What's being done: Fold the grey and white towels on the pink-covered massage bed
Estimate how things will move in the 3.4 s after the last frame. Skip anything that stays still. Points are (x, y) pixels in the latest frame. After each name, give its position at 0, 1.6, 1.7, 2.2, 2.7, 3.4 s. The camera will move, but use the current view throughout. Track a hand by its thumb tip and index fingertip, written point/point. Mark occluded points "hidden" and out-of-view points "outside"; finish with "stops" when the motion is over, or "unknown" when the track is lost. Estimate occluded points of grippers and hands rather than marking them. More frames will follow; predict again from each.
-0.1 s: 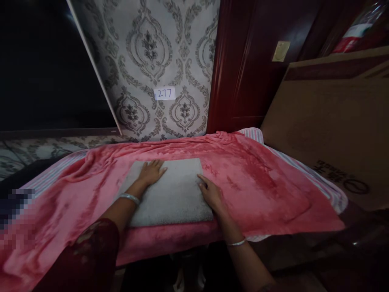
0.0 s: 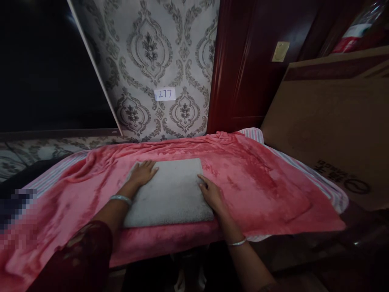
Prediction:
folded grey towel: (165, 190) (165, 190) (165, 190) (165, 190) (161, 193) (174, 187)
left hand: (157, 168)/(156, 162) (205, 226)/(204, 201) (203, 227)/(203, 203) (136, 220)/(129, 203) (128, 192)/(124, 185) (139, 194)/(140, 188)

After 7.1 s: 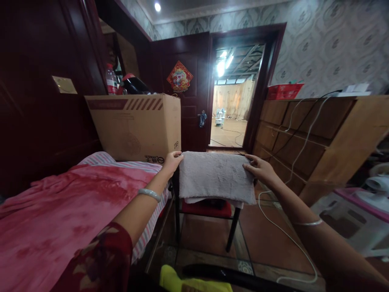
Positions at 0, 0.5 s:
folded grey towel: (215, 170) (222, 178)
left hand: (184, 156)/(183, 153) (144, 210)/(150, 205)
right hand: (242, 164)/(243, 157) (199, 194)/(195, 186)

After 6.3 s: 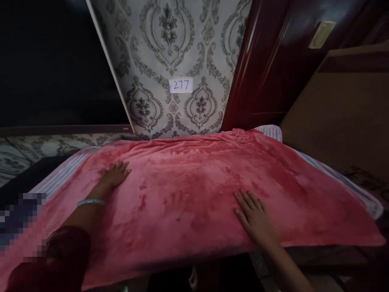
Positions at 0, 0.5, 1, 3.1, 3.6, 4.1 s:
pink fleece blanket: (185, 199) (185, 199) (185, 199) (226, 171) (223, 164) (224, 164)
left hand: (129, 169)/(127, 164) (190, 171)/(189, 162) (190, 170)/(188, 163) (187, 173)/(185, 165) (181, 175)/(182, 163) (181, 175)/(182, 164)

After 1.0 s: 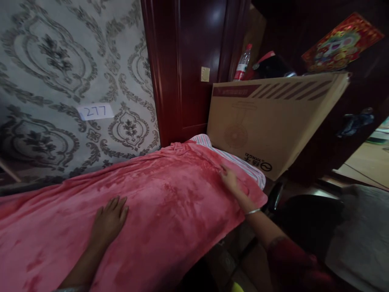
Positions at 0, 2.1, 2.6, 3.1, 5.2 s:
pink fleece blanket: (125, 227) (146, 206) (151, 199) stops
left hand: (125, 208)/(125, 199) (122, 213)/(122, 202) (117, 217)/(119, 201) (118, 218)/(120, 202) (120, 215)/(121, 203)

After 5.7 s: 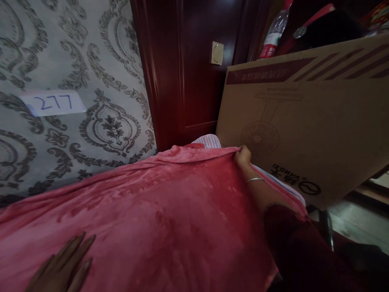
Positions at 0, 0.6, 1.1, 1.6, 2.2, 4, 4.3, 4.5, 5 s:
pink fleece blanket: (140, 223) (139, 227) (133, 277) (133, 277) (118, 289) hidden hidden outside outside
right hand: (238, 154)/(237, 150) (232, 162)/(234, 155) (198, 199)/(196, 186) (163, 233)/(162, 214) (158, 245)/(158, 220) (157, 243)/(159, 219) (108, 258)/(116, 230) (66, 276)/(78, 245) (82, 250)/(78, 257)

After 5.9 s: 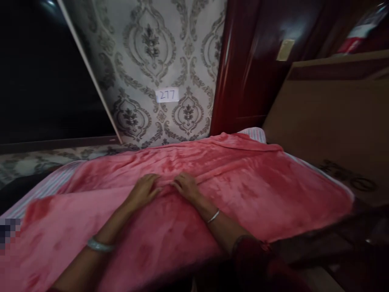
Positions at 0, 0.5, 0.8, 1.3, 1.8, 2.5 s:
pink fleece blanket: (173, 207) (171, 200) (171, 198) (180, 201) (188, 199) (185, 210)
left hand: (157, 186)/(158, 179) (161, 182)/(161, 182) (161, 181)/(161, 180) (163, 184)/(160, 186) (120, 194)/(123, 193) (46, 209)/(54, 206)
right hand: (171, 182)/(174, 185) (217, 168)/(214, 163) (238, 166)/(231, 161) (241, 165)/(236, 165) (243, 166)/(239, 165) (246, 167)/(242, 165)

